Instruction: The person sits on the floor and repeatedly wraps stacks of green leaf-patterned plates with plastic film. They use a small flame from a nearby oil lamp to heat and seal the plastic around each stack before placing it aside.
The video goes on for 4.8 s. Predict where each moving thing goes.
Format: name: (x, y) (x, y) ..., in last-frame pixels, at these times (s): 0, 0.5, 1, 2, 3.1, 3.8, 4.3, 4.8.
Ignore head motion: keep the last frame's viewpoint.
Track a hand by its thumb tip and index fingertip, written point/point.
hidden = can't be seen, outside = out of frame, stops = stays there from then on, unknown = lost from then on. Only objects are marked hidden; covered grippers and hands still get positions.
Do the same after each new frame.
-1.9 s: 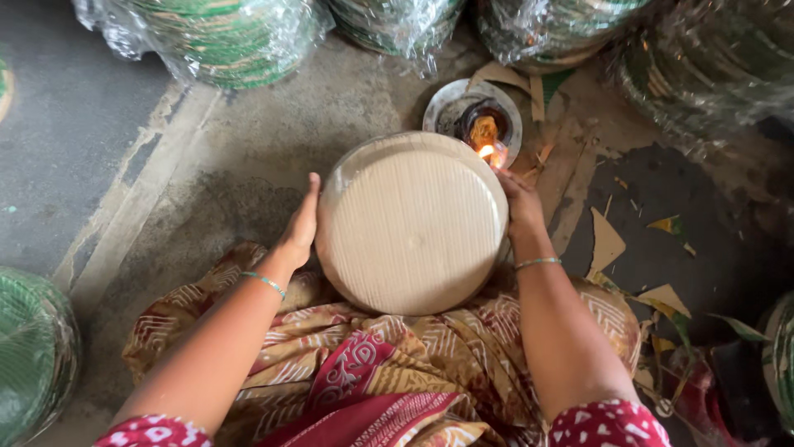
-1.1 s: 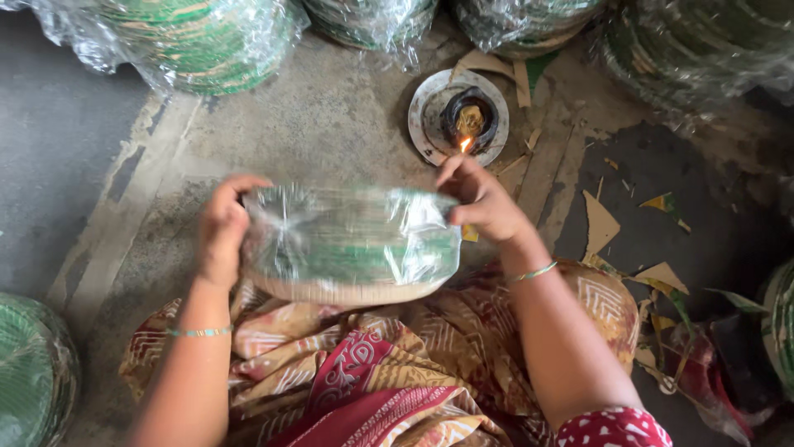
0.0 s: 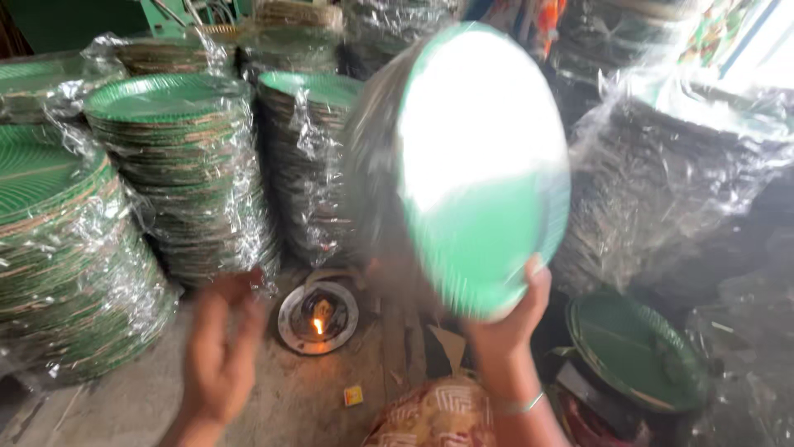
plastic-wrapped stack of green plates: (37, 184) (37, 184) (37, 184) outside (224, 412) (216, 407) (240, 294) (272, 443)
left hand: (247, 310)/(242, 277) (53, 445)/(19, 414) outside outside outside outside (95, 418)/(95, 414) (193, 396)/(194, 393)
right hand: (534, 267)/(497, 231) (523, 109)/(480, 102) (325, 353)/(330, 325) outside/(281, 353) (286, 419)/(312, 387) (304, 408)/(300, 401) (290, 360)/(293, 372) (319, 361)/(319, 366)

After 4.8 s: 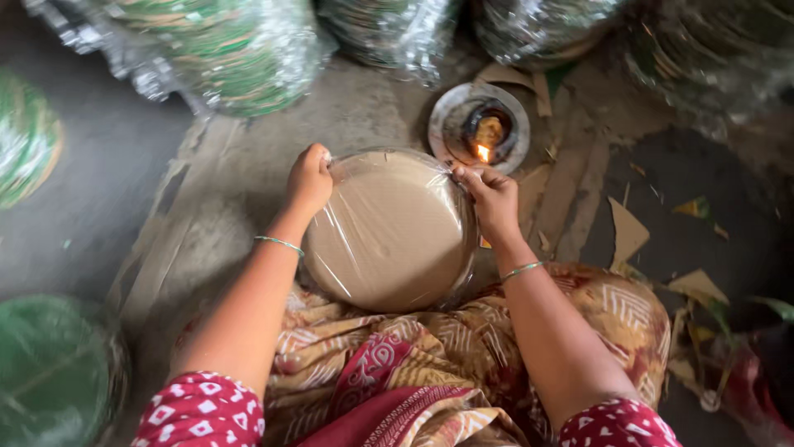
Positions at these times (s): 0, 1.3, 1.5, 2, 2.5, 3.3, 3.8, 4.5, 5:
plastic-wrapped stack of green plates: (391, 230) (394, 245) (425, 230) (404, 230) (340, 197) (333, 196) (363, 72) (412, 224) (394, 244)
left hand: (324, 158)/(326, 155) (323, 154)/(328, 156) (325, 180)/(344, 197) (351, 222)/(309, 208) (349, 271)/(330, 221) (262, 260)/(259, 257) (242, 154)/(240, 144) (344, 169)/(341, 173) (347, 163)/(348, 160)
right hand: (462, 173)/(460, 179) (397, 191)/(399, 180) (488, 162)/(484, 164) (476, 174)/(474, 178) (445, 205)/(440, 162) (433, 245)/(432, 246) (455, 169)/(449, 178) (481, 166)/(490, 165) (466, 207)/(464, 197)

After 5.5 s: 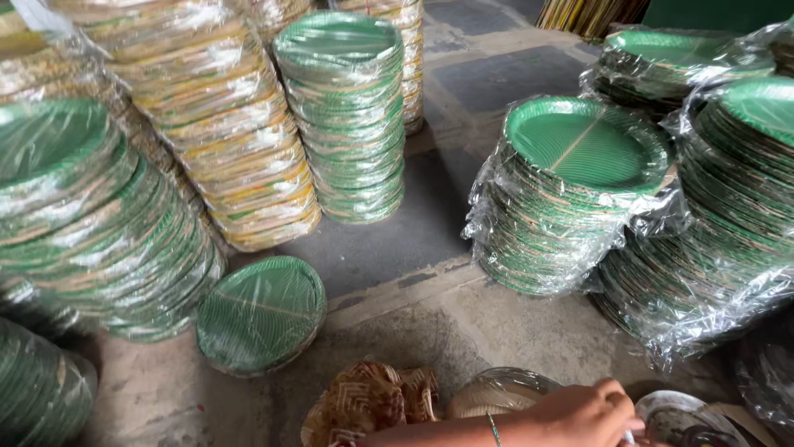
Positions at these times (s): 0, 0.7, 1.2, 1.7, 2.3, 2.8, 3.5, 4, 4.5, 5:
plastic-wrapped stack of green plates: (502, 400) outside outside (265, 309) (251, 323) (317, 274) stops
plastic-wrapped stack of green plates: (587, 155) (587, 155) (587, 155) (587, 155) (587, 155) (587, 155) (587, 155) (597, 172) (608, 304) (589, 385)
left hand: (632, 434)/(615, 419) (515, 439)/(487, 394) outside/(512, 370) (298, 350)/(302, 335) (228, 371)/(217, 371) (392, 329)/(388, 333) (627, 238)/(646, 183) (508, 153)/(521, 128) (573, 204)/(578, 194) (467, 307)/(466, 302)
right hand: (698, 413)/(698, 412) outside outside outside outside outside outside outside outside/(670, 416) outside

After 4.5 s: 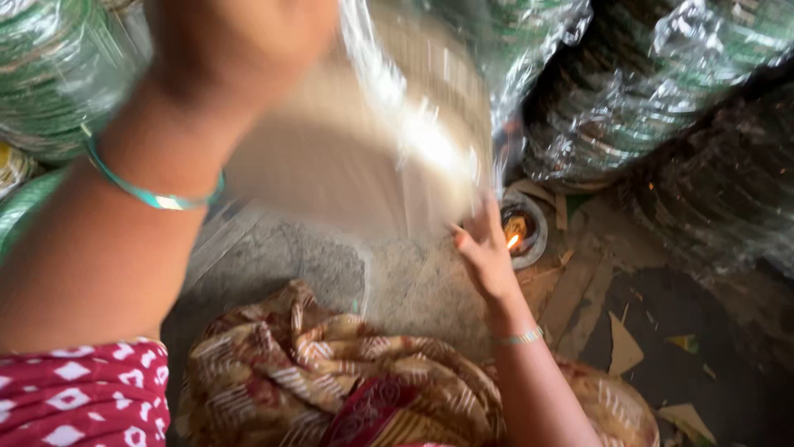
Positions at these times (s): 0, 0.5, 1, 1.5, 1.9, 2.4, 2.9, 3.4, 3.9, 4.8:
plastic-wrapped stack of green plates: (360, 124) (393, 209) (380, 243) (387, 237) (434, 350) (410, 332) (410, 286) (437, 285) (443, 272) (433, 289)
left hand: (303, 15)/outside (273, 190)/(270, 185) (322, 273)/(300, 259) (328, 270)/(326, 284) (283, 233)/(275, 232) (324, 183)/(319, 180) (366, 202)/(364, 202) (403, 211)/(396, 213) (414, 198)/(412, 201) (373, 288)/(358, 268)
right hand: (457, 242)/(467, 199) (495, 240)/(487, 237) (415, 284)/(446, 277) (441, 278)/(438, 291) (551, 277)/(542, 250) (511, 236)/(507, 226) (479, 250)/(481, 251) (497, 257)/(505, 260) (466, 269)/(465, 252) (499, 260)/(497, 261)

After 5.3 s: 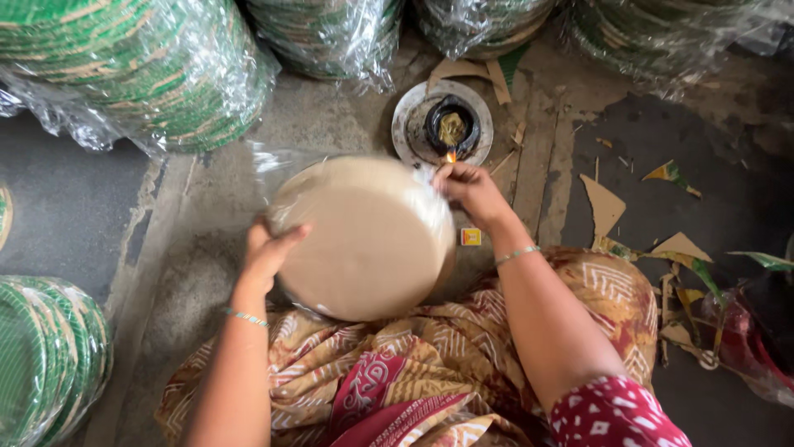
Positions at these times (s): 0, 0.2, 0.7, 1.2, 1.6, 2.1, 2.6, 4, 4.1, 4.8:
plastic-wrapped stack of green plates: (360, 236) (354, 224) (337, 203) (371, 258) (344, 127) (389, 233) (366, 242) (372, 227) (359, 226) outside
left hand: (310, 227)/(291, 208) (318, 264)/(259, 198) (291, 264)/(274, 253) (211, 288)/(215, 266) (226, 190)/(225, 178) (310, 182)/(309, 184) (281, 174)/(282, 175) (306, 239)/(266, 182) (303, 262)/(248, 194) (41, 344)/outside
right hand: (435, 183)/(437, 183) (435, 207)/(426, 184) (407, 245)/(409, 236) (502, 237)/(486, 214) (443, 182)/(435, 183) (450, 167)/(448, 162) (434, 187)/(437, 171) (431, 199)/(429, 178) (422, 209)/(417, 181) (415, 203)/(412, 201)

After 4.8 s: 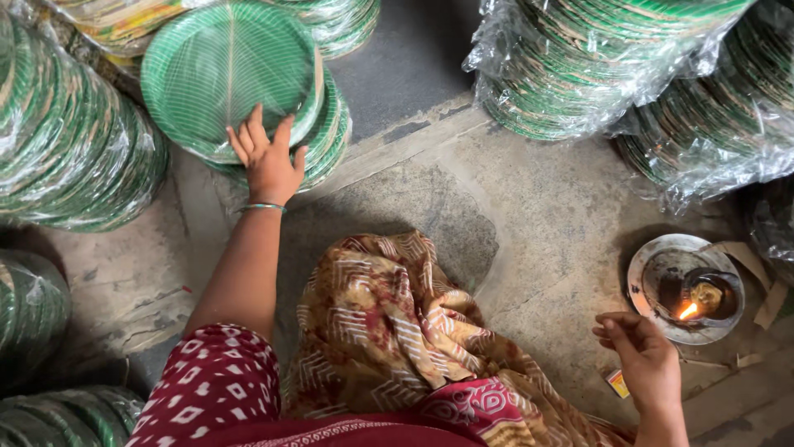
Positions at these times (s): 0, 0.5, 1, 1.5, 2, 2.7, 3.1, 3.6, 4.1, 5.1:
plastic-wrapped stack of green plates: (231, 82) (238, 104) stops
plastic-wrapped stack of green plates: outside outside (649, 25) (535, 216) (535, 216) (553, 238) (598, 373) (530, 295) (539, 295) (561, 320)
left hand: (302, 151)/(288, 122) outside outside (544, 59)/(550, 67) (429, 228)/(415, 184) (474, 245)/(467, 252) (553, 160)/(551, 154) (541, 194)/(536, 194) (557, 210)/(550, 208) (521, 207)/(513, 216)
right hand: (611, 323)/(606, 318) (598, 340)/(594, 334) (596, 300)/(621, 274) (686, 272)/(674, 265) (573, 309)/(581, 311) (580, 322)/(577, 317) (763, 339)/(758, 336) (637, 302)/(638, 302) (635, 307)/(648, 315) (675, 310)/(669, 309)

